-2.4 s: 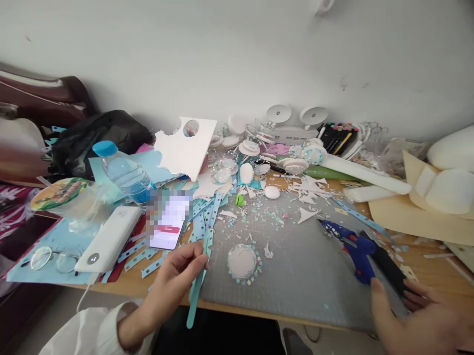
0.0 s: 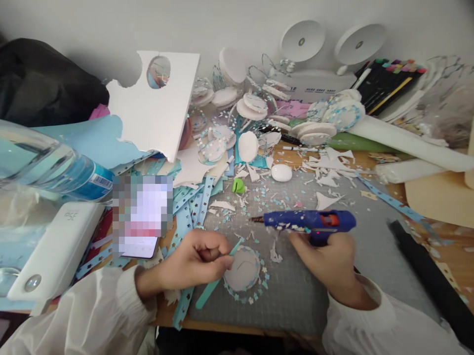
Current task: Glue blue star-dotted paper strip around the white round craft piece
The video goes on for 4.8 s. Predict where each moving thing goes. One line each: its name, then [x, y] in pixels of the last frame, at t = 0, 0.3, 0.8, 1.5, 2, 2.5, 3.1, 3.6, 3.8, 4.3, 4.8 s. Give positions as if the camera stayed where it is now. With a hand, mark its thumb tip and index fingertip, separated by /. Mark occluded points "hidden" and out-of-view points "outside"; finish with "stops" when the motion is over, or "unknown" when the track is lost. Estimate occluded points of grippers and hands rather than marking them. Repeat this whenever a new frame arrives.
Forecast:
blue hot glue gun: [311, 223] [366, 228] [384, 244] stops
teal tweezers: [219, 274] [214, 276] [214, 281] [316, 223] [283, 222] [278, 223] [279, 223] [275, 224] [273, 224] [284, 216] [289, 225]
white round craft piece with star-covered wire: [244, 272] [244, 272] [244, 272] [244, 272] [244, 272] [249, 272] [249, 271] [248, 270] [247, 269] [248, 267] [249, 255]
left hand: [237, 263]/[214, 267] [229, 250]/[221, 264] [228, 243]/[206, 264] [246, 234]/[242, 246] [241, 253]/[238, 261] [244, 256]/[245, 259] [244, 253]/[246, 258] [245, 252]/[248, 257] [244, 252]/[247, 255] [244, 251]/[246, 254] [248, 239]/[242, 249]
right hand: [292, 226]/[308, 244] [345, 231]/[365, 236] [374, 270]/[415, 275] [291, 227]/[291, 227] [277, 225]/[276, 227] [269, 229]/[269, 230] [269, 229]/[267, 231] [268, 227]/[268, 230] [267, 226]/[268, 230] [280, 216]/[280, 220] [269, 236]/[276, 240]

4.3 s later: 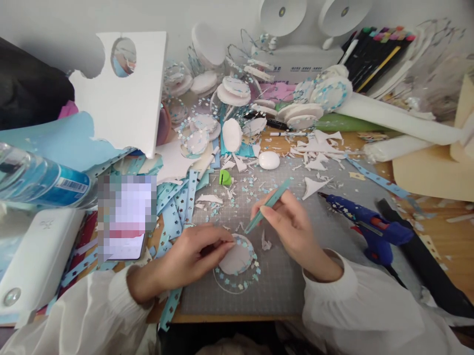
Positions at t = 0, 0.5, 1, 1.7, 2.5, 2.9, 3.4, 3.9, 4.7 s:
teal tweezers: [267, 206] [273, 214] [275, 221] [277, 219] [267, 227] [271, 221] [241, 266] [246, 276] [283, 218]
white round craft piece with star-covered wire: [236, 259] [236, 248] [235, 252] [229, 253] [225, 255] [223, 248] [226, 249] [224, 246] [223, 244]
left hand: [230, 245]/[233, 247] [232, 233]/[228, 243] [229, 230]/[225, 241] [234, 317]/[244, 220] [239, 319]/[253, 232] [242, 295]/[244, 225] [240, 273]/[246, 227] [241, 278]/[240, 224] [240, 292]/[236, 220]
right hand: [263, 206]/[264, 210] [253, 228]/[261, 231] [245, 238]/[257, 245] [247, 235]/[254, 246] [238, 238]/[247, 249] [248, 222]/[248, 233] [232, 270]/[225, 246] [237, 265]/[221, 255] [261, 214]/[255, 212]

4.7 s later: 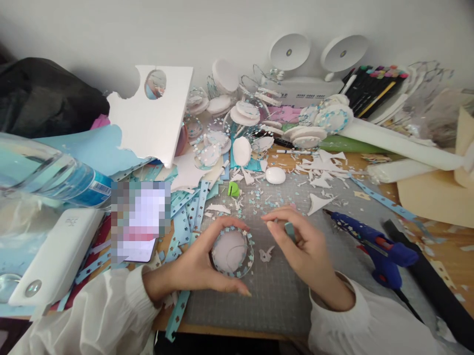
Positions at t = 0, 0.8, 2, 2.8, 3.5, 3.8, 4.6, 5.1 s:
teal tweezers: [290, 230] [285, 235] [300, 235] [293, 252] [291, 252] [291, 250] [335, 224] [299, 287]
white round craft piece with star-covered wire: [231, 251] [234, 256] [230, 264] [229, 265] [229, 265] [230, 263] [232, 257] [233, 254]
left hand: [247, 299]/[245, 229] [241, 303]/[245, 230] [235, 312]/[243, 233] [237, 320]/[242, 236] [239, 318]/[242, 235] [240, 314]/[243, 235] [242, 305]/[245, 233] [244, 271]/[244, 240]
right hand: [269, 225]/[264, 223] [258, 232]/[254, 248] [290, 218]/[286, 224] [252, 259]/[254, 267] [255, 258]/[253, 259] [251, 260]/[255, 263] [308, 199]/[308, 202] [259, 253]/[253, 252]

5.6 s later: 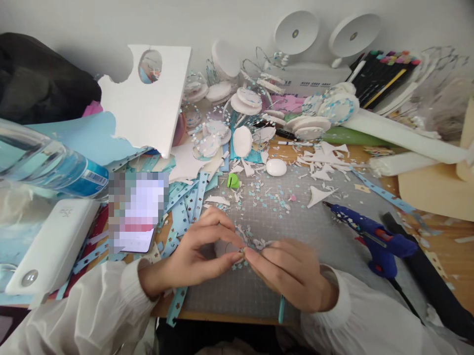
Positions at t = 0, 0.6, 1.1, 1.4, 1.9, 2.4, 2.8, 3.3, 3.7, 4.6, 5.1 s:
blue hot glue gun: [374, 235] [374, 235] [374, 235] [374, 235] [374, 235] [374, 235] [374, 235] [374, 235] [374, 235] [374, 235] [393, 230]
teal tweezers: [282, 301] [289, 294] [318, 218] [276, 238] [288, 248] [287, 244] [326, 226] outside outside [187, 307] [192, 285]
white round craft piece with star-covered wire: [233, 248] [237, 247] [238, 235] stops
left hand: [240, 256]/[244, 251] [237, 245]/[245, 247] [232, 238]/[237, 241] [234, 239]/[238, 243] [235, 240]/[238, 243] [234, 240]/[241, 243] [240, 263]/[237, 256] [240, 260]/[245, 245] outside/[283, 352] [188, 274]/[196, 294] [227, 243]/[210, 256]
right hand: [255, 260]/[246, 254] [258, 253]/[250, 250] [352, 197]/[307, 210] [302, 211]/[279, 236] [272, 241]/[281, 239] [274, 236]/[291, 233] [344, 221]/[353, 225] outside [318, 336]/outside unknown

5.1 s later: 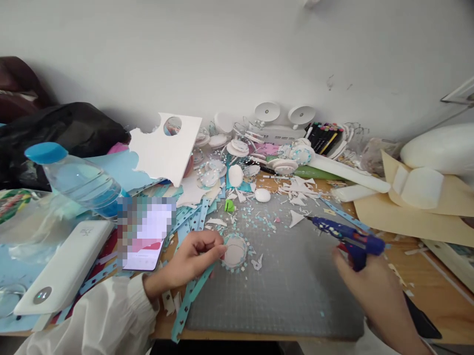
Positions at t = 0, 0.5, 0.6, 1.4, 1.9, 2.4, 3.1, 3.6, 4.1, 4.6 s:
blue hot glue gun: [350, 240] [279, 230] [275, 236] [274, 237] [275, 237] [276, 237] [343, 240] [339, 249] stops
teal tweezers: [203, 280] [203, 275] [205, 273] [207, 275] [207, 275] [206, 277] [205, 280] [206, 280] [212, 276] [282, 227]
left hand: [229, 245]/[215, 260] [226, 248]/[215, 266] [226, 251]/[213, 269] [228, 253]/[212, 271] [229, 254]/[214, 272] [228, 256]/[215, 272] [228, 260]/[216, 278] [225, 250]/[221, 268] [222, 236]/[211, 257] [226, 243]/[226, 242]
right hand: [334, 246]/[344, 250] [272, 239]/[283, 253] [271, 244]/[279, 254] [269, 244]/[276, 251] [269, 243]/[271, 245] [268, 242]/[272, 241] [321, 240]/[340, 245] [334, 266]/[352, 269] [218, 274]/[208, 269] [266, 228]/[270, 227]

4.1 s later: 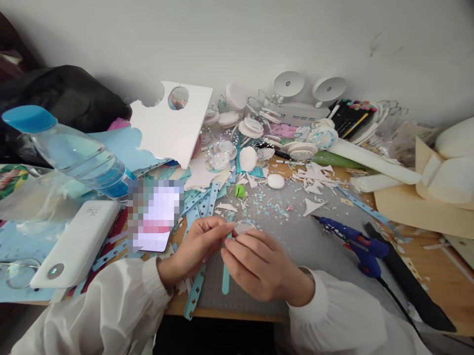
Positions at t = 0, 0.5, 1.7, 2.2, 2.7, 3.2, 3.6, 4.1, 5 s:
teal tweezers: [227, 264] [306, 217] [292, 220] [289, 222] [287, 221] [288, 222] [279, 220] [279, 220] [274, 220]
white round craft piece with star-covered wire: [244, 233] [244, 233] [235, 235] [234, 235] [235, 233] [236, 233] [237, 233] [236, 233] [237, 237]
left hand: [237, 223]/[224, 244] [240, 230]/[239, 228] [243, 252]/[245, 215] [243, 249]/[242, 213] [247, 249]/[243, 215] [248, 250]/[245, 214] [247, 250]/[245, 214] [247, 250]/[246, 214] [248, 260]/[249, 216]
right hand: [234, 263]/[221, 256] [285, 217]/[292, 216] [287, 218]/[291, 222] [287, 218]/[292, 221] [283, 220]/[287, 221] [282, 221]/[286, 222] [277, 216]/[281, 221] [276, 218]/[278, 222] [276, 214]/[278, 220]

